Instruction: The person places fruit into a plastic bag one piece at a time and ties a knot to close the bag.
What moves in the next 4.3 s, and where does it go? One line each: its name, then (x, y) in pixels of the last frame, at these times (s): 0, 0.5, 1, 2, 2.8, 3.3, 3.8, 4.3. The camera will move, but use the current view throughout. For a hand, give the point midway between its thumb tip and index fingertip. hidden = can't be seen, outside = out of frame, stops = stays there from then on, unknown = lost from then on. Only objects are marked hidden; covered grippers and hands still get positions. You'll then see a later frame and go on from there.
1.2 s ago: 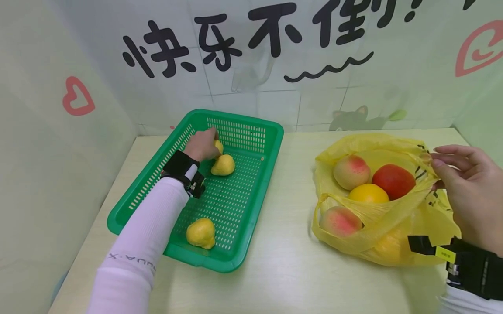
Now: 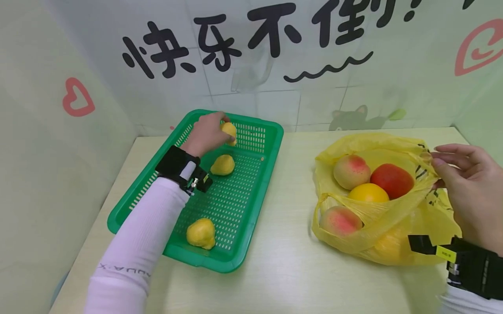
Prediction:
small yellow pear: (229, 132) (265, 127) (312, 138) (365, 168) (395, 185) (402, 186) (406, 188) hidden
left hand: (229, 131) (265, 126) (311, 138) (362, 169) (387, 186) (396, 187) stops
right hand: (426, 152) (426, 152) (428, 151) (433, 153) stops

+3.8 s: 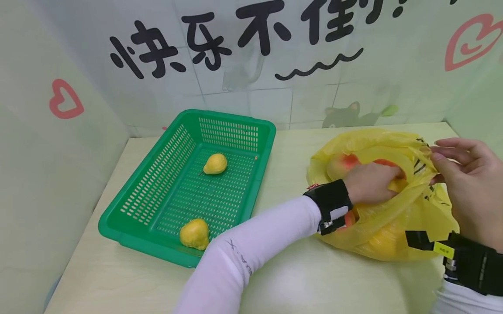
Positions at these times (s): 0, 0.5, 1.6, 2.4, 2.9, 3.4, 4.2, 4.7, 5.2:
small yellow pear: (215, 164) (215, 164) (215, 164) (215, 164) (215, 164) (214, 163) (214, 162) (215, 158) (216, 149)
left hand: (394, 185) (390, 184) (347, 147) (255, 133) (224, 155) (218, 161) (218, 164) (217, 158) (219, 150)

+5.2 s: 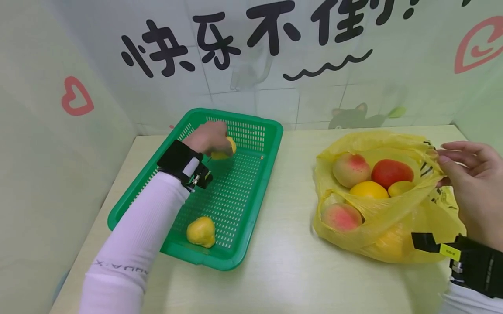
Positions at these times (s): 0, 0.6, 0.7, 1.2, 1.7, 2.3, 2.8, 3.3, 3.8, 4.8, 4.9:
small yellow pear: (226, 147) (266, 131) (278, 130) (324, 142) (347, 156) (375, 171) (386, 176) (389, 175) (389, 176) (380, 175) (380, 175)
left hand: (226, 149) (258, 132) (269, 133) (311, 147) (329, 159) (356, 172) (371, 176) (380, 175) (380, 178) (302, 141) (290, 140)

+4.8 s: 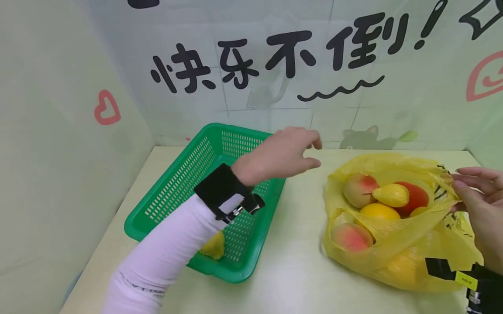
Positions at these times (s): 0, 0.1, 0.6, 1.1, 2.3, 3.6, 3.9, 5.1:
lumpy yellow pear: (213, 245) (213, 245) (213, 245) (213, 245) (211, 243) (229, 211) (239, 197) (323, 172)
left hand: (315, 158) (304, 156) (256, 166) (226, 211) (219, 238) (232, 205) (243, 193) (319, 171)

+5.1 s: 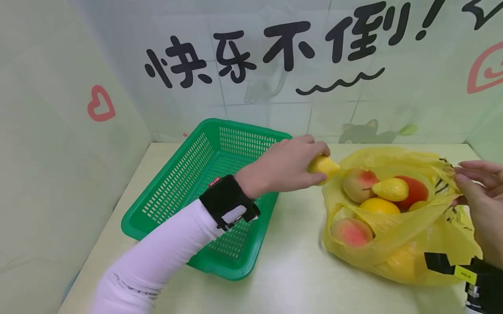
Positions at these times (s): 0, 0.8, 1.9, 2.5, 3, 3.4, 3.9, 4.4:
lumpy yellow pear: (324, 168) (376, 182) (411, 204) (413, 213) (410, 215) hidden hidden hidden
left hand: (319, 167) (367, 183) (408, 205) (408, 214) (404, 214) (396, 212) (369, 192) (363, 178)

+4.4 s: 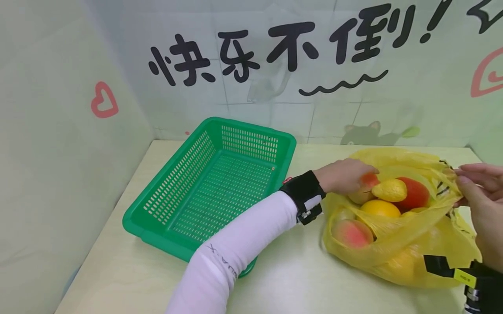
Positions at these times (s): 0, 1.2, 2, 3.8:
left hand: (365, 179) (343, 167) (334, 178) (322, 176)
right hand: (449, 170) (446, 171) (448, 170) (420, 180)

